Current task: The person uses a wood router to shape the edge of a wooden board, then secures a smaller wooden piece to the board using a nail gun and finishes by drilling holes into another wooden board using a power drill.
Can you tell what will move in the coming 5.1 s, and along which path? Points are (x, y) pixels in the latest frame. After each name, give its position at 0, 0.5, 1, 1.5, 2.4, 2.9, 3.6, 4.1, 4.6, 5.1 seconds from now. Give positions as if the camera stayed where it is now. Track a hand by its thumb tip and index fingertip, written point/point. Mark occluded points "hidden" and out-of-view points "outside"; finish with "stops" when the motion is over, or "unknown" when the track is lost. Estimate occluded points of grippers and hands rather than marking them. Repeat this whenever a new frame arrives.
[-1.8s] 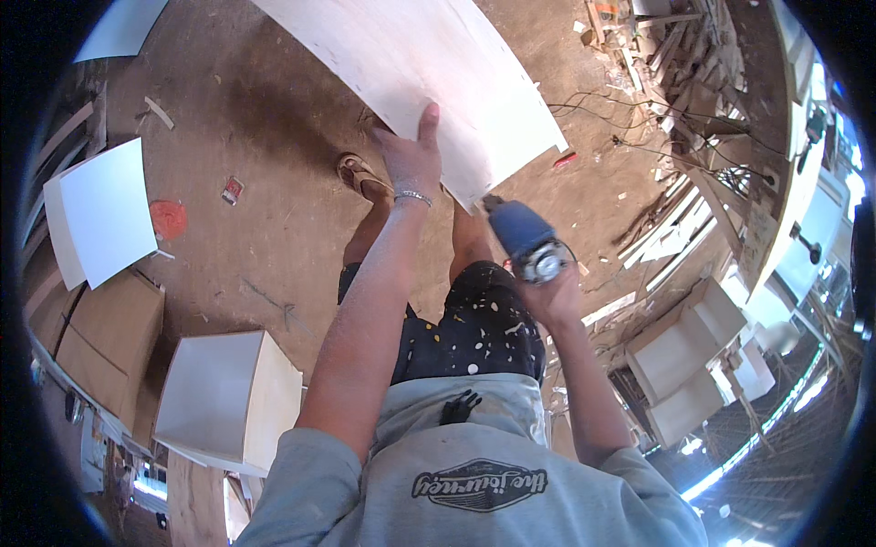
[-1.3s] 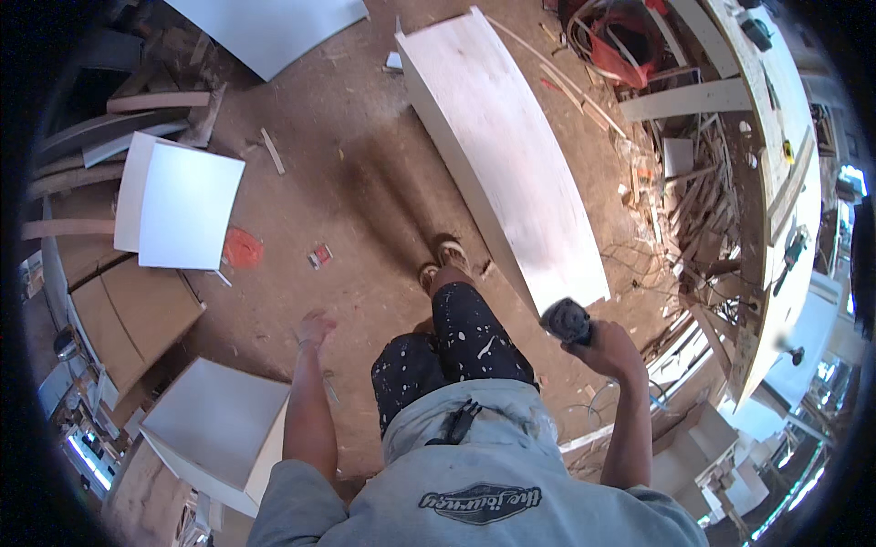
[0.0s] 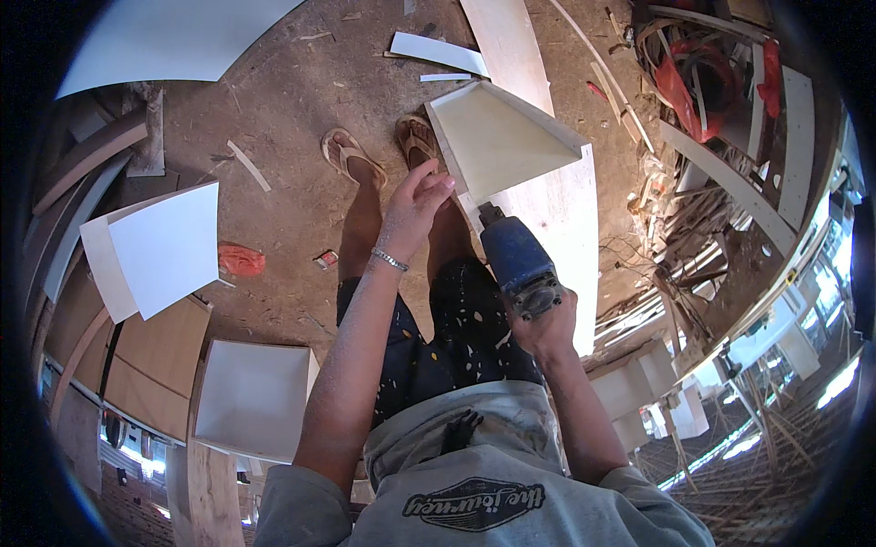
blue nail gun: (520, 263) (520, 262) (538, 253) (571, 240) (613, 223) (608, 224) (399, 405) (361, 398) (437, 417) (541, 422)
long plywood box: (527, 191) (527, 191) (527, 191) (527, 191) (527, 191) (527, 191) (527, 191) (529, 222) (537, 239) (494, 229)
left hand: (449, 180)/(437, 164) (455, 184)/(444, 173) (452, 183)/(446, 173) (449, 183)/(442, 174) (451, 183)/(442, 169) (441, 211)/(448, 187) (288, 208)/(298, 183) (502, 311)/(528, 289) (543, 352)/(557, 335) (578, 372)/(581, 362)
right hand: (508, 305)/(522, 270) (510, 304)/(527, 265) (529, 296)/(546, 256) (555, 273)/(568, 262) (593, 246)/(602, 240) (586, 251)/(602, 226) (388, 409)/(385, 403) (358, 402)/(354, 397) (434, 422)/(433, 419) (540, 420)/(540, 417)

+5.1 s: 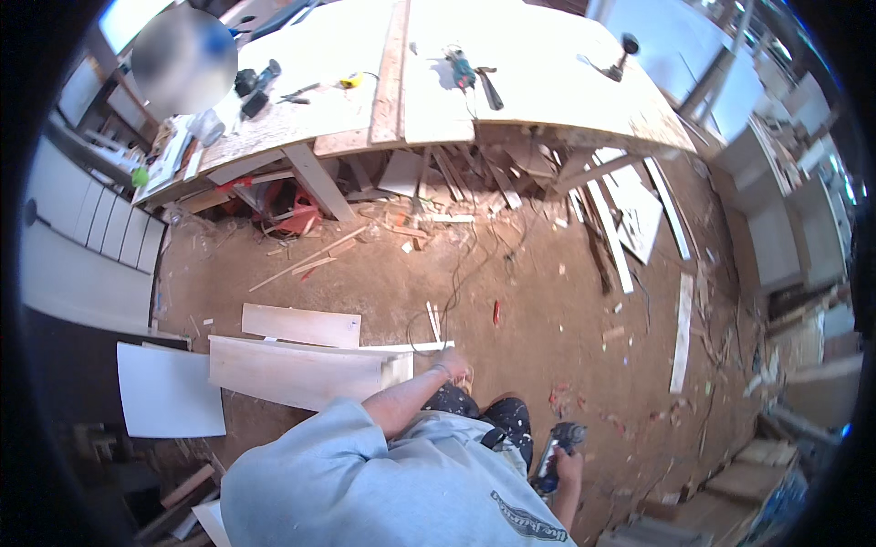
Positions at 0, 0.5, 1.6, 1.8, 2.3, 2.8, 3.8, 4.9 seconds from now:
blue nail gun: (558, 449) (605, 188) (558, 100) stops
left hand: (462, 371)/(459, 361) (407, 318)/(412, 329) (276, 335)/(279, 338) (208, 280)/(213, 279) (220, 321)/(227, 322) (177, 240)/(181, 245) (195, 140)/(204, 145) (489, 254)/(484, 250)
right hand: (553, 449)/(554, 445) (621, 208)/(613, 183) (441, 54)/(442, 55) (315, 54)/(321, 56) (212, 108)/(223, 111) (210, 122)/(221, 113) (224, 166)/(231, 165) (414, 366)/(412, 364)

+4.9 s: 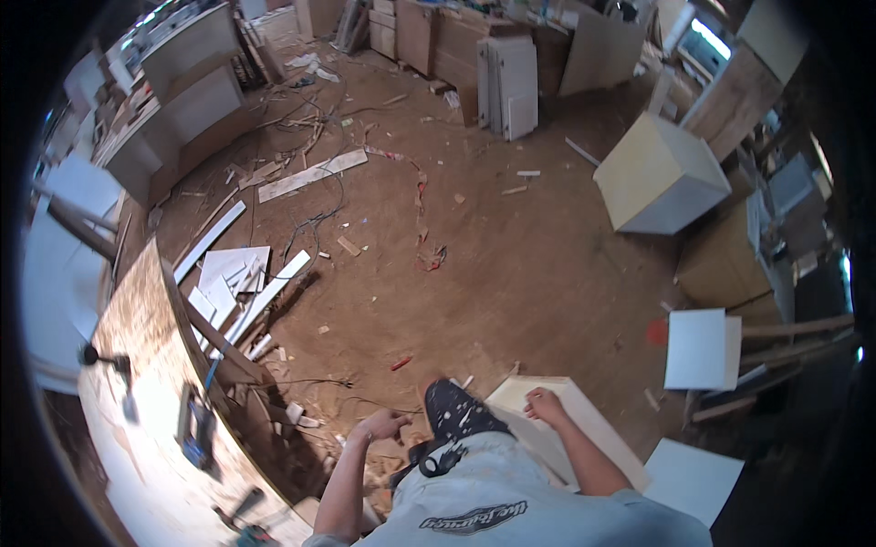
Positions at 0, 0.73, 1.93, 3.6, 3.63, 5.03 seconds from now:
left hand: (409, 419)/(404, 423) (322, 258)/(316, 256) (316, 67)/(314, 72) (250, 12)/(251, 14) (248, 12)/(250, 14) (209, 42)/(208, 44)
right hand: (525, 397)/(523, 399) (438, 103)/(436, 108) (367, 11)/(367, 12) (251, 16)/(252, 17) (249, 17)/(250, 18) (210, 44)/(207, 46)

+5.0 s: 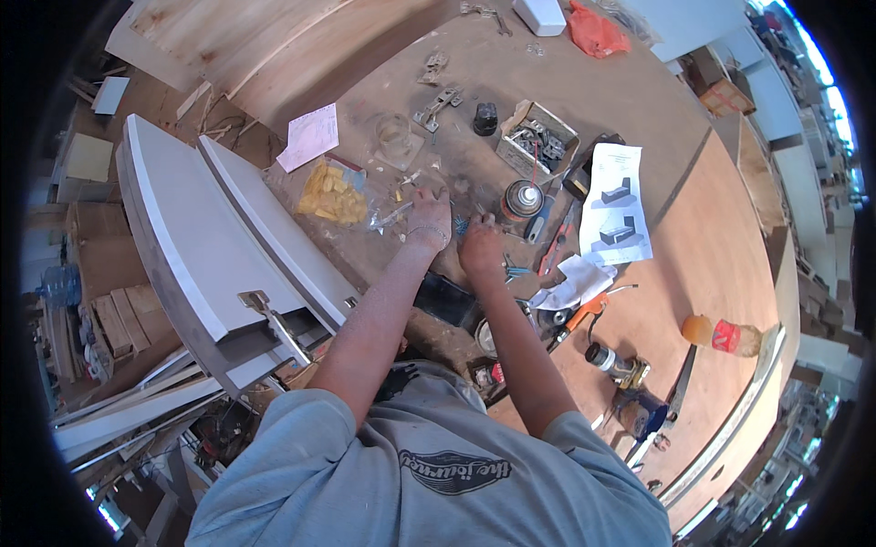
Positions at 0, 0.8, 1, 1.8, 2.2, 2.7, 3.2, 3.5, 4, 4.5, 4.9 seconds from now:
left hand: (441, 209)/(441, 195) (516, 240)/(511, 225) (484, 205)/(480, 203) (445, 254)/(449, 265) (383, 384)/(377, 413) (314, 435)/(322, 451) (328, 452)/(331, 460) (305, 462)/(309, 469) (308, 469)/(311, 474) (282, 448)/(288, 452) (258, 430)/(254, 425)
right hand: (467, 238)/(477, 223) (480, 200)/(476, 210) (497, 200)/(493, 211) (471, 203)/(466, 196) (384, 206)/(377, 190) (388, 193)/(385, 192) (378, 194)/(378, 188) (405, 162)/(406, 155) (464, 145)/(463, 137) (117, 422)/(106, 393) (132, 523)/(137, 525)

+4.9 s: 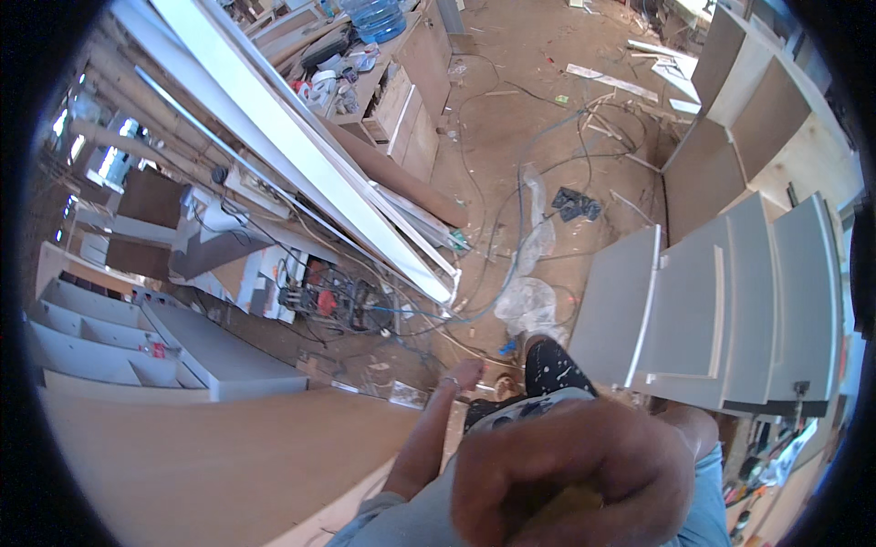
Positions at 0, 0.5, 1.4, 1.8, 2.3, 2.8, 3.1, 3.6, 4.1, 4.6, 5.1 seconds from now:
yellow snack piece: (558, 506) (550, 24) outside hidden hidden hidden hidden hidden hidden hidden hidden
left hand: (477, 382)/(479, 374) (453, 305)/(452, 309) (461, 142)/(460, 144) (500, 42)/(498, 46) (488, 52)/(490, 53) (527, 17)/(526, 18) outside outside outside outside outside
right hand: (513, 538)/(500, 540) outside/(522, 0) outside outside outside outside outside (633, 1)/(634, 4) outside/(632, 1) outside outside

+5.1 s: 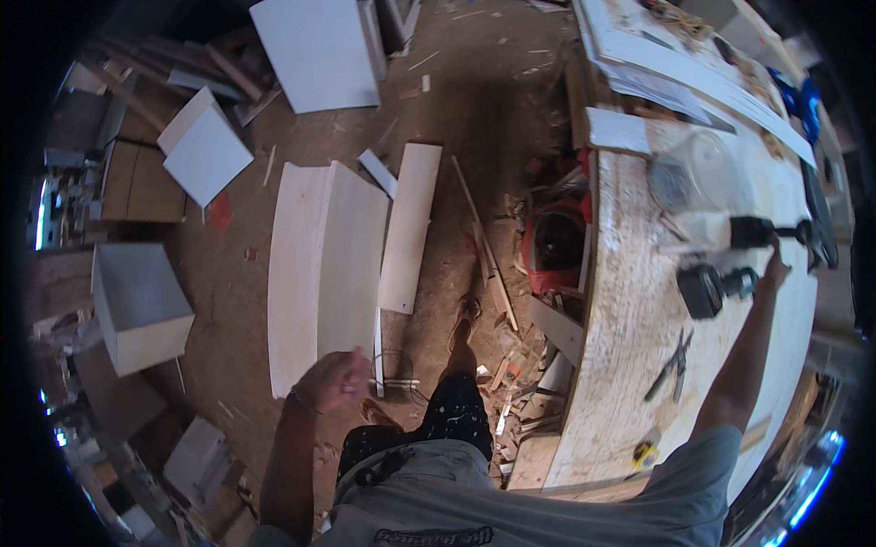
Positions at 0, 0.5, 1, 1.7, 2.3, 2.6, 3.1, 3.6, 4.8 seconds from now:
dark teal cordless drill: (772, 232) (787, 240) (794, 371) outside outside outside (461, 525) (309, 524) (318, 480)
handful of small screws: hidden hidden (259, 406) (429, 447) (611, 440) (611, 440) (611, 440) (611, 440) hidden
left hand: (350, 349)/(344, 379) (301, 415)/(307, 425) (244, 388)/(250, 394) (460, 359)/(456, 368) (619, 430)/(625, 425) (619, 434)/(619, 430) (370, 395)/(379, 391) (268, 415)/(278, 416) (328, 418)/(337, 418)
right hand: (772, 235)/(786, 260) (789, 236)/(790, 232) (819, 379)/(819, 356) outside outside outside (441, 529)/(449, 522) (323, 527)/(328, 510) (328, 495)/(338, 476)

